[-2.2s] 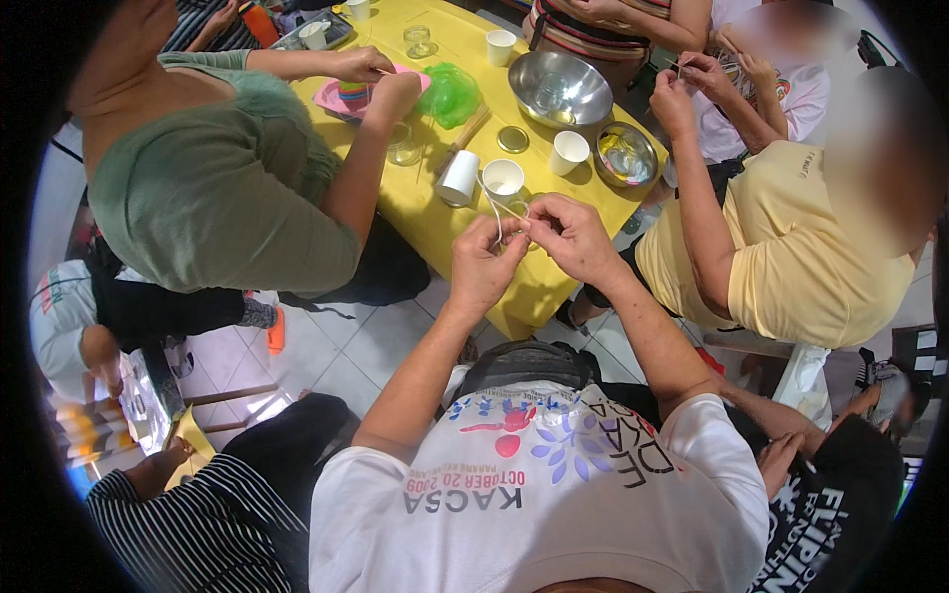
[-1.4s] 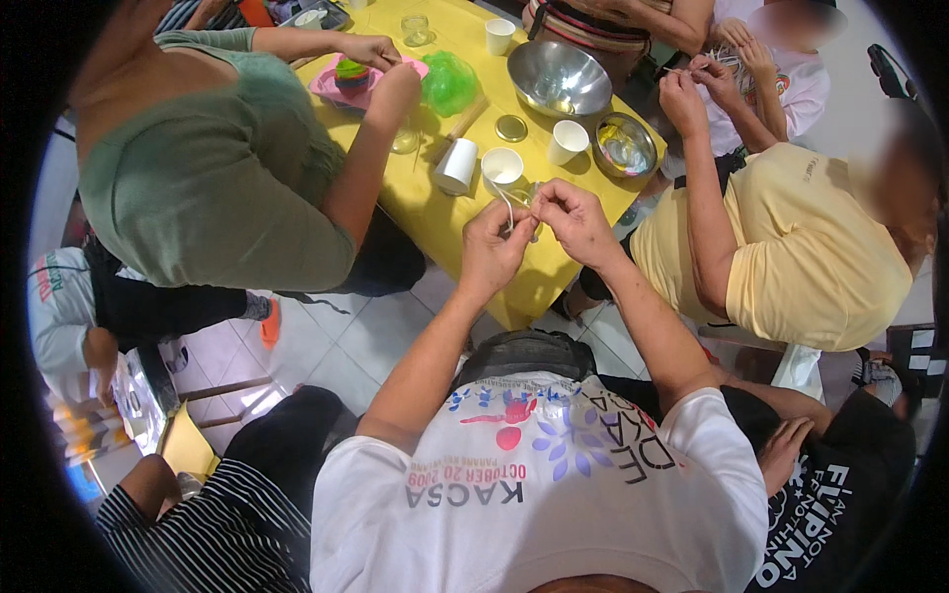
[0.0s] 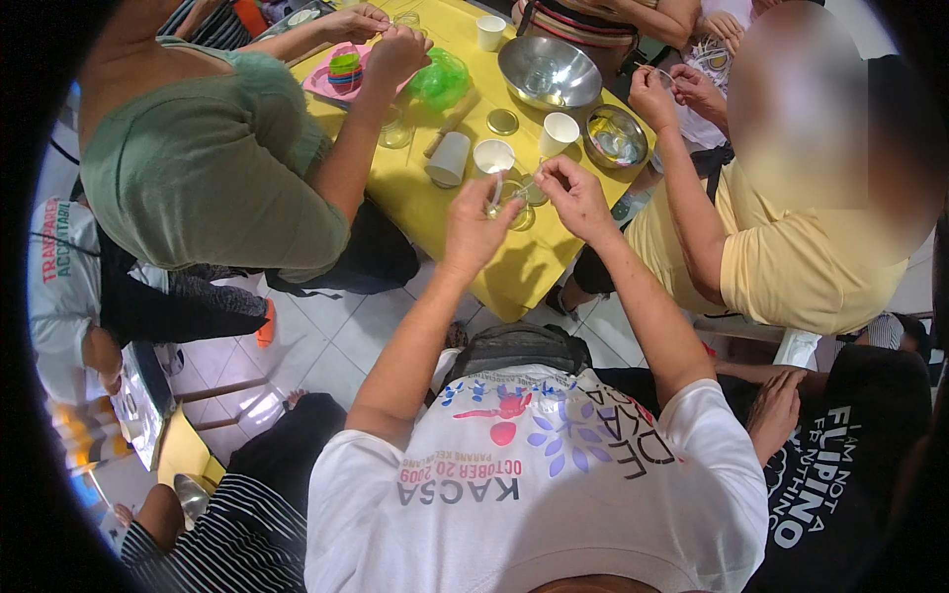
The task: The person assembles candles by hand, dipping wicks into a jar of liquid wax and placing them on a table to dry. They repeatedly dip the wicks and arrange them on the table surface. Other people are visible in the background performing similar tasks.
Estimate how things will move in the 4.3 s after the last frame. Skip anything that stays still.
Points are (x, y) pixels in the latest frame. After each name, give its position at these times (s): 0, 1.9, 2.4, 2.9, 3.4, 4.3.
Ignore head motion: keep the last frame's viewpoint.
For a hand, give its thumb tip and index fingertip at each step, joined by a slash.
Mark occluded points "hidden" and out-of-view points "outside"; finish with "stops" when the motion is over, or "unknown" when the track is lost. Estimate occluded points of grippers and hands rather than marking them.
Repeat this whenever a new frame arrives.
white candle wick: (497, 190) (469, 203) (484, 197) (481, 198) (492, 195) (496, 195)
white candle wick with metal tab: (531, 184) (501, 205) (499, 211) (501, 210) (509, 206) (502, 210)
left hand: (513, 199)/(502, 179) (489, 215)/(485, 208) (501, 214)/(495, 200) (494, 213)/(492, 198) (501, 210)/(501, 200) (499, 212)/(500, 205)
right hand: (537, 179)/(540, 180) (512, 209)/(514, 203) (513, 210)/(514, 202) (514, 211)/(515, 201) (515, 215)/(519, 200) (506, 218)/(506, 212)

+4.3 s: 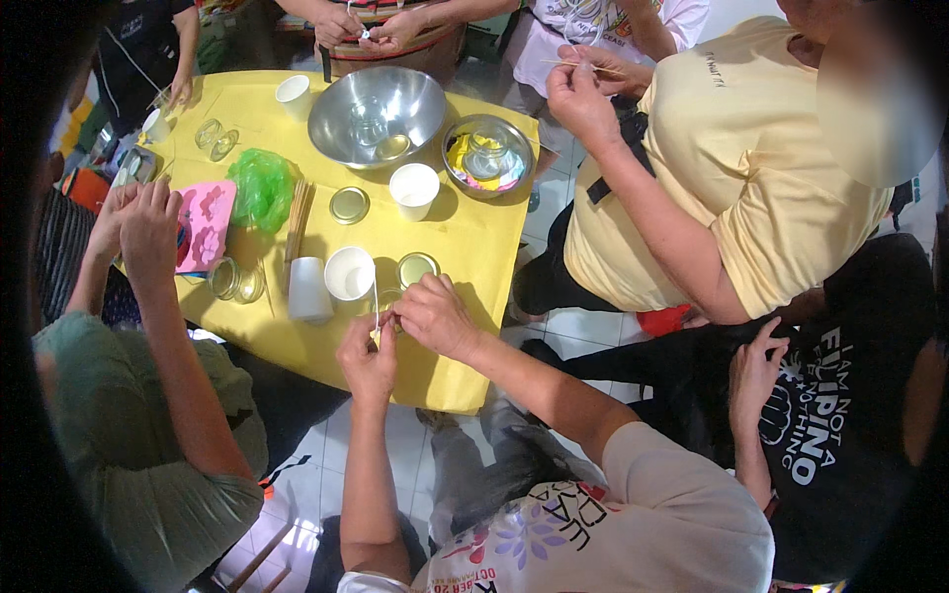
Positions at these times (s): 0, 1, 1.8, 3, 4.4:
white candle wick: (375, 304) (351, 314) (357, 296) (359, 309) (362, 314)
white candle wick with metal tab: (391, 313) (402, 285) (395, 300) (375, 311) (389, 321)
thin wooden stick: hidden (374, 291) (382, 301) (361, 310) hidden
right hand: (401, 319)/(398, 313) (401, 298)/(397, 292) (402, 315)/(390, 302) (392, 311)/(384, 297) (406, 327)/(401, 315)

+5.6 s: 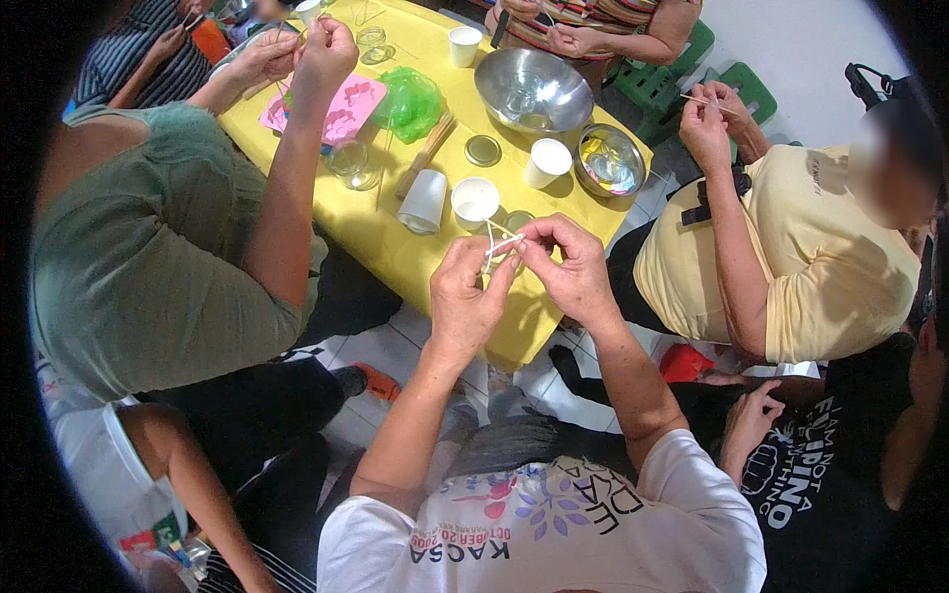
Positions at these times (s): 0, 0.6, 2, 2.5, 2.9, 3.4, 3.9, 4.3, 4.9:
white candle wick: (489, 249) (514, 223) (502, 213) (480, 207) (463, 207) stops
white candle wick with metal tab: (507, 245) (539, 226) (524, 243) (515, 255) (520, 248) (536, 231) (546, 225) (535, 216) (525, 218)
thin wooden stick: (506, 231) (530, 227) (507, 243) (496, 243) (490, 240) (498, 233) (498, 228) stops
left hand: (510, 258)/(507, 239) (529, 246)/(524, 237) (532, 262)/(533, 238) (521, 265)/(519, 252) (511, 258)/(502, 250) (508, 248)/(501, 239) (510, 243)/(506, 237) (504, 236)/(500, 233) (512, 231)/(509, 229)
right hand: (522, 246)/(524, 237) (542, 230)/(535, 229) (548, 255)/(546, 246) (542, 263)/(534, 250) (529, 257)/(534, 244) (531, 242)/(534, 232) (526, 236)/(528, 234) (523, 234)/(525, 230) (539, 239)/(533, 229)

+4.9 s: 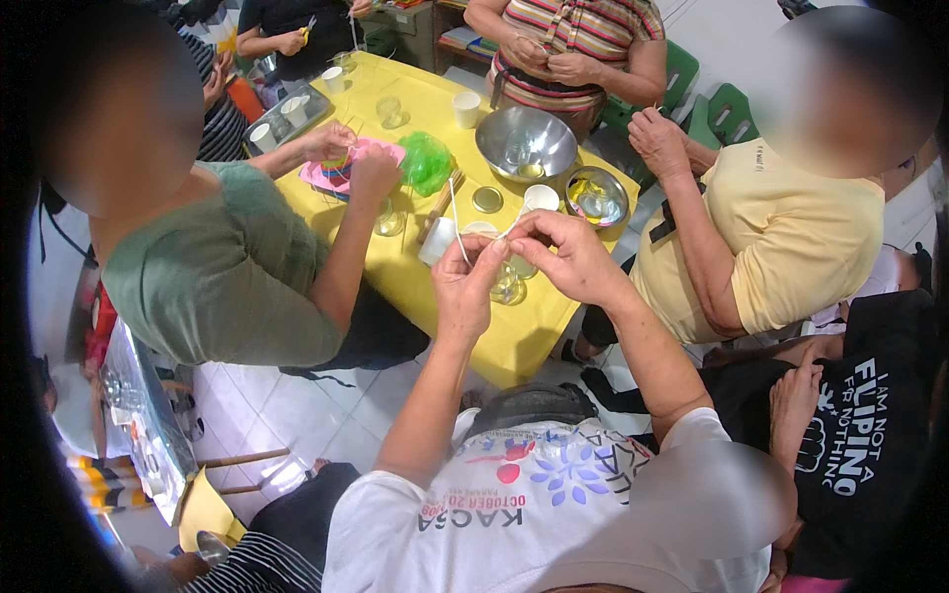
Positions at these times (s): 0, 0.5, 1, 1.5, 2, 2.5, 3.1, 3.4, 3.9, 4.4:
white candle wick: (457, 225) (464, 218) (486, 205) (434, 208) (531, 399) (679, 397) (436, 299) (430, 306) (474, 286) (403, 238)
white candle wick with metal tab: (507, 231) (517, 221) (534, 201) (552, 194) (554, 200) (551, 213) (571, 224) (560, 241) (546, 265) (569, 261)
thin wooden stick: (489, 236) (494, 226) (513, 211) (538, 178) (536, 185) (544, 196) (555, 209) (547, 229) (537, 260) (558, 255)
left hand: (499, 243)/(498, 243) (511, 238)/(510, 232) (520, 228)/(525, 224) (464, 200)/(464, 192) (593, 483)/(617, 449) (525, 524)/(543, 499) (434, 302)/(449, 309) (438, 307)/(447, 305) (494, 297)/(499, 293) (426, 243)/(443, 238)
right hand: (518, 244)/(514, 239) (516, 227)/(516, 228) (530, 203)/(533, 213) (558, 181)/(559, 190) (556, 185)/(558, 193) (552, 194)/(558, 205) (574, 211)/(577, 222) (562, 231)/(565, 239) (545, 254)/(548, 265) (570, 249)/(571, 259)

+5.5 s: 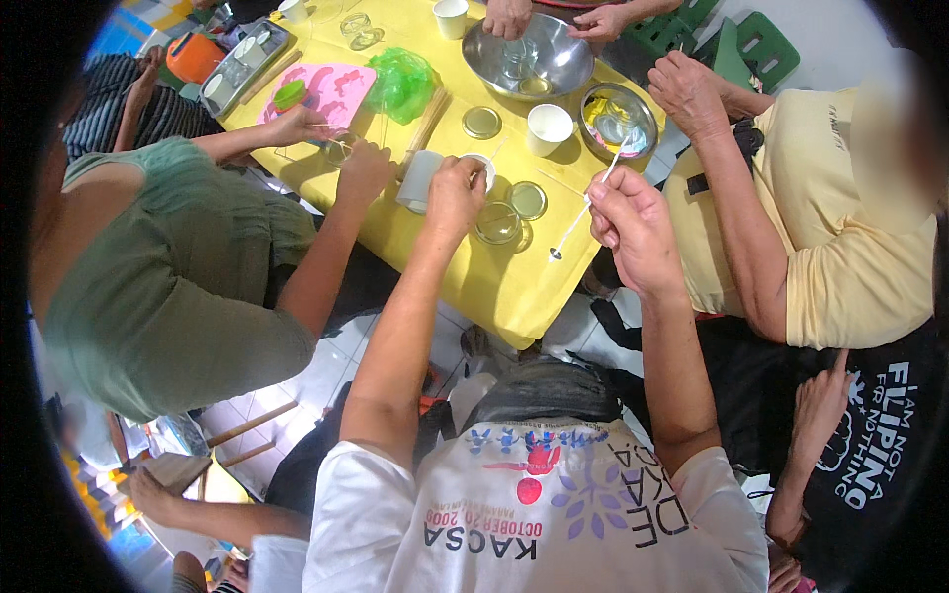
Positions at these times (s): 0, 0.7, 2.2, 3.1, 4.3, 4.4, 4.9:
white candle wick with metal tab: (589, 199) (581, 202) (555, 204) (553, 186) (567, 174) stops
thin wooden stick: (575, 193) (566, 199) (521, 203) (513, 203) (535, 175) (539, 172) (548, 164)
left hand: (479, 172)/(477, 164) (468, 185)/(460, 181) (537, 235)/(538, 222) (544, 217)/(544, 206) (558, 191)/(560, 186) (561, 189)/(561, 183) (570, 181)/(568, 175)
right hand: (593, 183)/(592, 196) (581, 192)/(582, 204) (548, 209)/(553, 207) (547, 204)/(546, 203) (568, 186)/(567, 176) (571, 183)/(570, 175) (580, 167)/(580, 161)

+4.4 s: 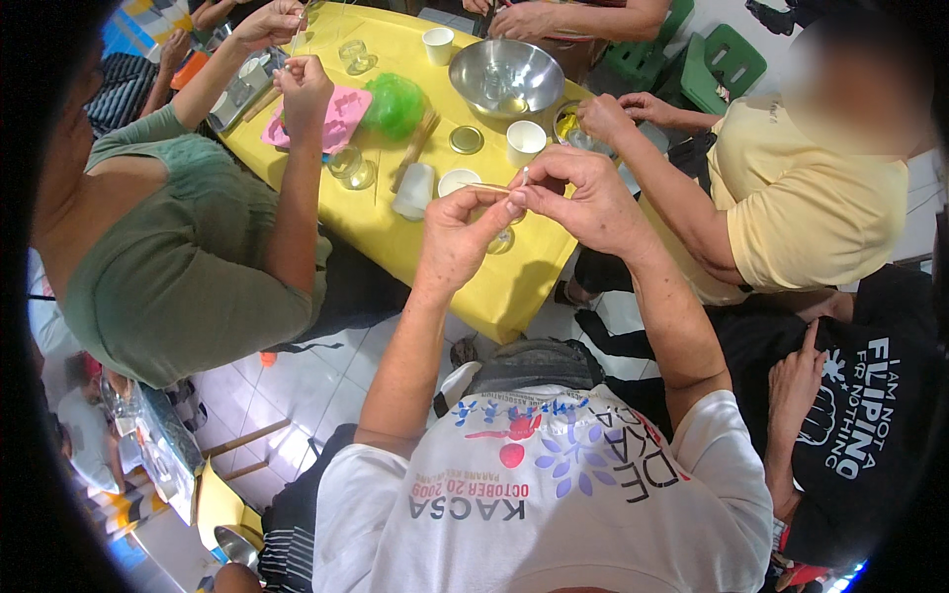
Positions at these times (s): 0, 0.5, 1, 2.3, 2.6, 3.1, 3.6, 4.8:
white candle wick with metal tab: (522, 184) (523, 185) (530, 163) (552, 122) (540, 131) (514, 135) (476, 130) (473, 223)
thin wooden stick: (494, 188) (501, 180) (508, 158) (529, 112) (516, 119) (488, 135) (462, 137) (474, 216)
left hand: (515, 203)/(516, 198) (523, 195)/(522, 190) (528, 173)/(530, 171) (544, 135)/(542, 130) (536, 141)/(533, 137) (511, 159)/(511, 148) (487, 156)/(488, 149) (413, 267)/(412, 265)
right hand: (521, 197)/(521, 190) (529, 182)/(530, 176) (539, 166)/(534, 163) (562, 117)/(552, 118) (549, 132)/(544, 131) (523, 140)/(519, 140) (498, 144)/(500, 141) (482, 222)/(485, 218)

